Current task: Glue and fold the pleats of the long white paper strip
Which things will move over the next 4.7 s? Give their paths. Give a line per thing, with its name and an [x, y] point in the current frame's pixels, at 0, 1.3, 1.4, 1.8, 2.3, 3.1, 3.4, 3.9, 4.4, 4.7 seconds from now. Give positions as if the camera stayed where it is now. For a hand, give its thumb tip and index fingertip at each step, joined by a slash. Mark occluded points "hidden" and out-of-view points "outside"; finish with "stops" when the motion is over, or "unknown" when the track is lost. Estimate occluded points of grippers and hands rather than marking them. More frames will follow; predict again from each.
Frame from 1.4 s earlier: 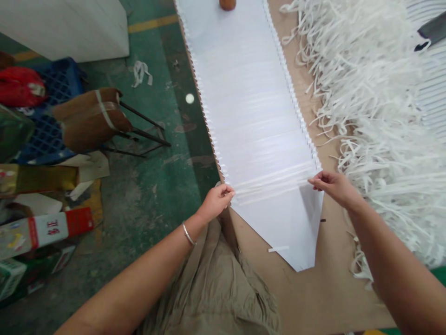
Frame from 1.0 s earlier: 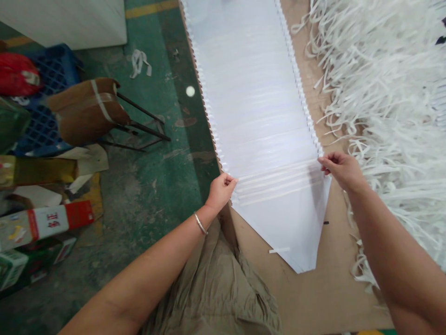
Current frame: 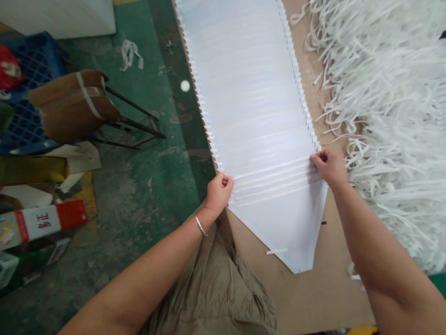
thin white paper ribbon: hidden [294, 219] [289, 222] [273, 194] [270, 164] stops
thin white paper ribbon: hidden hidden hidden hidden hidden hidden hidden hidden [335, 175] [293, 208]
left hand: [231, 180]/[230, 185] [286, 220]/[290, 222] [287, 221]/[286, 229] [235, 196]/[232, 203] [226, 175]/[226, 179] [227, 175]/[227, 179] [227, 176]/[226, 180] [225, 174]/[222, 177] [261, 191]/[264, 191] [292, 210]/[295, 217]
right hand: [312, 157]/[314, 160] [297, 221]/[298, 224] [287, 221]/[290, 224] [312, 191]/[311, 194] [315, 154]/[320, 158] [311, 151]/[313, 154] [310, 152]/[313, 154] [326, 152]/[326, 149] [333, 175]/[332, 177] [293, 213]/[291, 215]

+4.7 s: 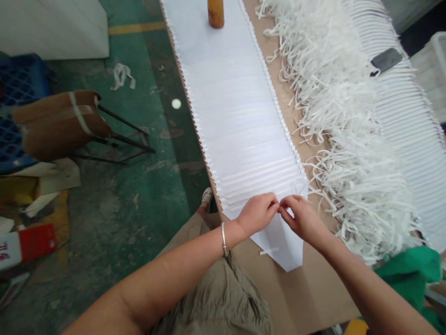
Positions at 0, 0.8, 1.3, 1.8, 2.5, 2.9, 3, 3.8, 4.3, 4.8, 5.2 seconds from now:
thin white paper ribbon: [279, 206] [256, 172] [256, 165] [256, 164] [257, 165] [253, 164] stops
thin white paper ribbon: hidden hidden hidden hidden hidden [289, 194] [277, 201] [228, 178] [247, 154] stops
left hand: [278, 206]/[281, 212] [221, 181]/[220, 184] [220, 177]/[220, 180] [220, 177]/[220, 180] [218, 177]/[217, 178] [248, 196]/[254, 191] [266, 207]/[277, 198] [202, 186]/[200, 191] [216, 174]/[214, 178] [217, 171]/[215, 176] [216, 169]/[214, 176]
right hand: [279, 209]/[278, 211] [289, 166]/[294, 170] [289, 154]/[294, 158] [290, 154]/[292, 157] [294, 155]/[297, 157] [286, 196]/[287, 199] [279, 208]/[279, 209] [273, 185]/[278, 193] [285, 153]/[291, 158] stops

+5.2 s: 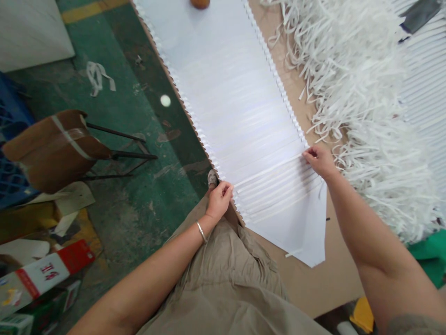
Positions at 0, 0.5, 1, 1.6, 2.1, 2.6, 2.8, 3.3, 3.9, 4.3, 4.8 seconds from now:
thin white paper ribbon: hidden hidden hidden hidden [323, 169] [269, 214] [261, 218] [264, 173] [265, 166] stops
left hand: [233, 187]/[233, 194] [234, 186]/[234, 191] [233, 186]/[232, 192] [236, 189]/[234, 193] [247, 197]/[247, 201] [272, 214]/[267, 218] [261, 211]/[254, 215] [231, 183]/[230, 188] stops
right hand: [304, 154]/[306, 157] [302, 153]/[306, 156] [302, 155]/[305, 156] [327, 151]/[324, 148] [318, 177]/[316, 179] [266, 211]/[274, 215] [264, 210]/[271, 214] [299, 157]/[305, 160] [300, 149]/[303, 151] stops

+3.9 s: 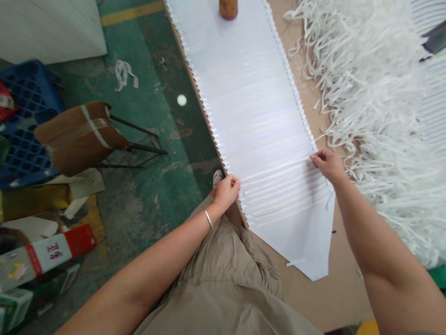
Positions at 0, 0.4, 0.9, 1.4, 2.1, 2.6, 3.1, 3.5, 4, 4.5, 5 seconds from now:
thin white paper ribbon: hidden hidden hidden hidden [305, 181] [278, 201] [270, 179] [274, 166] [274, 163] stops
left hand: [239, 182]/[238, 186] [239, 182]/[238, 186] [238, 182]/[237, 186] [238, 181]/[236, 186] [279, 191]/[279, 199] [275, 201]/[272, 211] [236, 184]/[236, 188] [236, 180]/[237, 182] stops
right hand: [310, 157]/[313, 160] [309, 156]/[312, 158] [309, 155]/[310, 158] [310, 155]/[312, 155] [311, 185]/[305, 183] [277, 202]/[276, 206] [303, 174]/[305, 177] [309, 154]/[313, 158] [309, 151]/[312, 153] [309, 150]/[311, 153] [314, 145]/[316, 145]

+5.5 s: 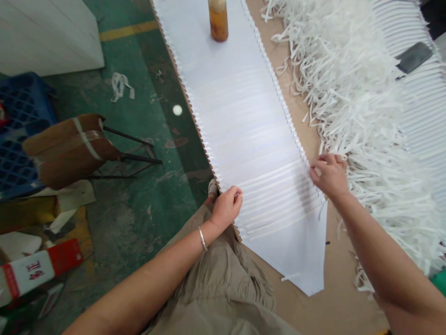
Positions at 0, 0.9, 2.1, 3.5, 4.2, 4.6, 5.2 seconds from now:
thin white paper ribbon: [317, 171] [274, 192] [264, 182] [263, 169] stops
left hand: [240, 196]/[244, 197] [242, 207]/[243, 213] [227, 189]/[226, 195] [227, 184]/[228, 187] [227, 184]/[227, 186] [226, 187]/[227, 186] [232, 197]/[239, 187]
right hand: [311, 170]/[311, 171] [315, 196]/[311, 190] [297, 176]/[301, 179] [298, 156]/[300, 159] [299, 156]/[300, 156] [311, 162]/[310, 163] [298, 157]/[298, 159]

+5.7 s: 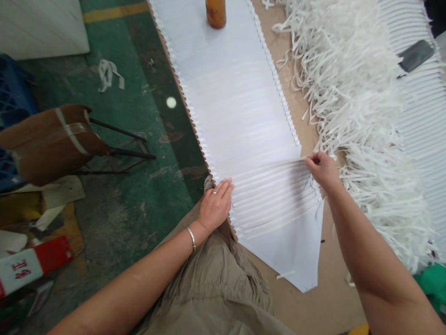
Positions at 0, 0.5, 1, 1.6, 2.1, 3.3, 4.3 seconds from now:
right hand: [307, 160]/[308, 163] [307, 161]/[310, 165] [308, 156]/[310, 158] [300, 156]/[301, 158] [302, 157]/[302, 158] [297, 155]/[298, 158] [313, 181]/[315, 181]

